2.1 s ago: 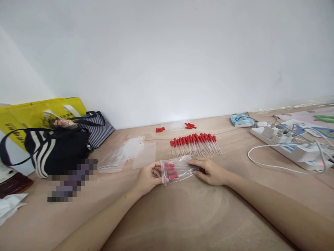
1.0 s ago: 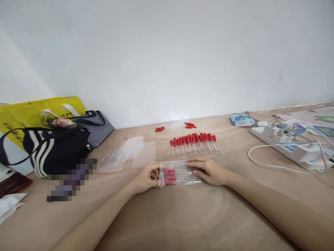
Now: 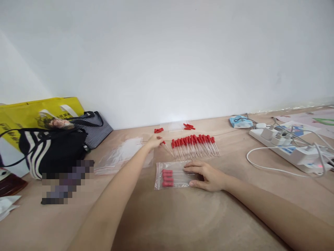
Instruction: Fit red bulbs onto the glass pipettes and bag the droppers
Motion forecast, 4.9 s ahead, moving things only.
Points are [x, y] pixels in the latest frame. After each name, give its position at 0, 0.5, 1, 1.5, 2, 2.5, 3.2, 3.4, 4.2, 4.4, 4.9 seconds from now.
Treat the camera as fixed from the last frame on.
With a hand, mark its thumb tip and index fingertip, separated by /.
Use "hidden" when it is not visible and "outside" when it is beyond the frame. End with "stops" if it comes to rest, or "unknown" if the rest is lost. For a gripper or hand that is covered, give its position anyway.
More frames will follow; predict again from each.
clear zip bag with droppers: [175, 175] [174, 176] [175, 176] [175, 175] [175, 174] [175, 176] [147, 162] [155, 151] stops
clear zip bag: [141, 156] [141, 156] [141, 156] [141, 156] [141, 156] [141, 156] hidden hidden [132, 148] [141, 168] [165, 182]
red-bulb glass dropper: [167, 148] [143, 164] [167, 172] [172, 171] [174, 170] [173, 169] hidden hidden hidden hidden hidden
left hand: [164, 137]/[163, 137] [138, 156]/[134, 157] [158, 169]/[153, 170] [162, 170]/[160, 167] [166, 168]/[167, 172] [158, 162]/[158, 162] [146, 160]/[141, 164] [152, 151]/[150, 151] [127, 146]/[128, 146] [140, 157]/[141, 157] [173, 198]/[176, 173]
right hand: [191, 187]/[182, 171] [191, 187]/[183, 172] [191, 187]/[182, 171] [191, 187]/[182, 170] [191, 187]/[182, 170] [191, 189]/[182, 173] [191, 194]/[180, 176] [191, 194]/[181, 176] [191, 194]/[181, 176] [190, 190]/[181, 173] [190, 190]/[180, 176]

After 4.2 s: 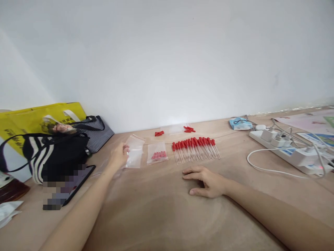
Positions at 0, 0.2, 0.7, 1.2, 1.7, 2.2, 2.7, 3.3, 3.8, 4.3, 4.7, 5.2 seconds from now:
clear zip bag: [134, 151] [143, 171] [168, 185] [171, 181] [175, 182] [177, 182] [178, 181] stops
red-bulb glass dropper: hidden hidden hidden hidden hidden hidden [204, 140] [192, 165] [185, 171] [181, 177] stops
left hand: [129, 150]/[130, 150] [142, 160]/[142, 160] [174, 201]/[177, 175] [180, 197]/[180, 170] [171, 193]/[174, 173] [172, 192]/[174, 174] [170, 195]/[173, 175] [172, 193]/[173, 171] [170, 193]/[173, 172] [170, 189]/[173, 173] [165, 193]/[171, 180] [164, 195]/[170, 180]
right hand: [192, 197]/[182, 179] [191, 192]/[182, 175] [192, 193]/[181, 179] [196, 217]/[177, 193] [192, 172]/[192, 174] [197, 142]/[196, 139] [203, 138]/[201, 132] [197, 162]/[200, 159] [193, 172]/[195, 168] [190, 176]/[188, 175] [198, 144]/[196, 144] [196, 136]/[196, 137]

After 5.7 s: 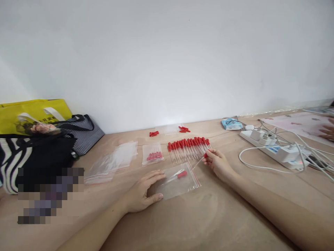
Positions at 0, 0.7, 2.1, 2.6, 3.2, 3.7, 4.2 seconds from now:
red-bulb glass dropper: [200, 160] [181, 180] [180, 182] hidden hidden hidden hidden
red-bulb glass dropper: hidden hidden [201, 158] [183, 171] [176, 174] stops
red-bulb glass dropper: hidden hidden hidden hidden hidden [188, 147] [202, 156]
right hand: [205, 149]/[209, 152] [189, 178]/[192, 182] [206, 148]/[209, 151] [188, 166]/[191, 165] [191, 158]/[192, 160] [184, 139]/[185, 141] [208, 142]/[210, 147]

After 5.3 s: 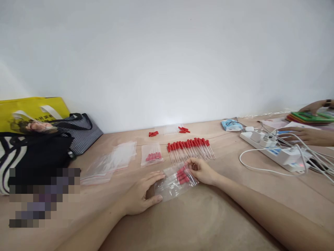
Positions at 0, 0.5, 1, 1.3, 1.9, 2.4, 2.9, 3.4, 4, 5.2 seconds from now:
red-bulb glass dropper: hidden hidden hidden hidden hidden [193, 147] [202, 158] [192, 166] [183, 176] [177, 177]
right hand: [184, 172]/[184, 169] [183, 169]/[184, 174] [184, 171]/[188, 178] [194, 156]/[195, 157] [189, 147]/[188, 145] [193, 145]/[192, 142] [202, 153]/[207, 148] [198, 160]/[201, 159] [189, 174]/[189, 174] [185, 173]/[188, 177]

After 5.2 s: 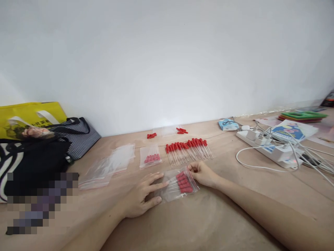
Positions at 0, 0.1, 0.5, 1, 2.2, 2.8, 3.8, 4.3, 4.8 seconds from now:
clear zip bag: [177, 184] [177, 184] [178, 183] [178, 183] [178, 185] [160, 186] [141, 155] stops
red-bulb glass dropper: hidden hidden hidden [198, 153] [200, 160] [198, 163] stops
left hand: [160, 200]/[168, 185] [160, 199]/[169, 184] [160, 198]/[169, 184] [162, 201]/[168, 180] [172, 178]/[170, 171] [159, 182]/[166, 178] [120, 158]/[112, 156] [109, 168]/[110, 171] [103, 160]/[103, 162]
right hand: [183, 174]/[187, 178] [187, 169]/[188, 173] [190, 148]/[188, 145] [195, 146]/[195, 135] [202, 151]/[204, 152] [201, 152]/[202, 152] stops

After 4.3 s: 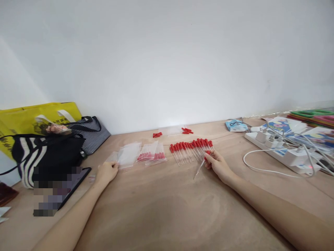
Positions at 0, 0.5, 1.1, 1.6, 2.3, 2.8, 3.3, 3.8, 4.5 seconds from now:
clear zip bag: [108, 166] [111, 164] [168, 189] [174, 182] [179, 179] [176, 178] stops
red-bulb glass dropper: [202, 164] [202, 164] [202, 163] [202, 161] [199, 164] [188, 174] [179, 181] stops
left hand: [118, 163]/[119, 166] [113, 155]/[112, 157] [154, 187]/[151, 172] [178, 189]/[176, 178] [177, 187]/[174, 172] [177, 192]/[177, 173] [172, 189]/[176, 176] [166, 191]/[172, 183] [166, 192]/[172, 182]
right hand: [204, 153]/[206, 154] [204, 153]/[205, 154] [204, 153]/[205, 154] [205, 152]/[208, 153] [201, 156]/[204, 156] [191, 175]/[196, 172] [187, 177]/[186, 179] [197, 146]/[200, 148] [199, 146]/[200, 149]

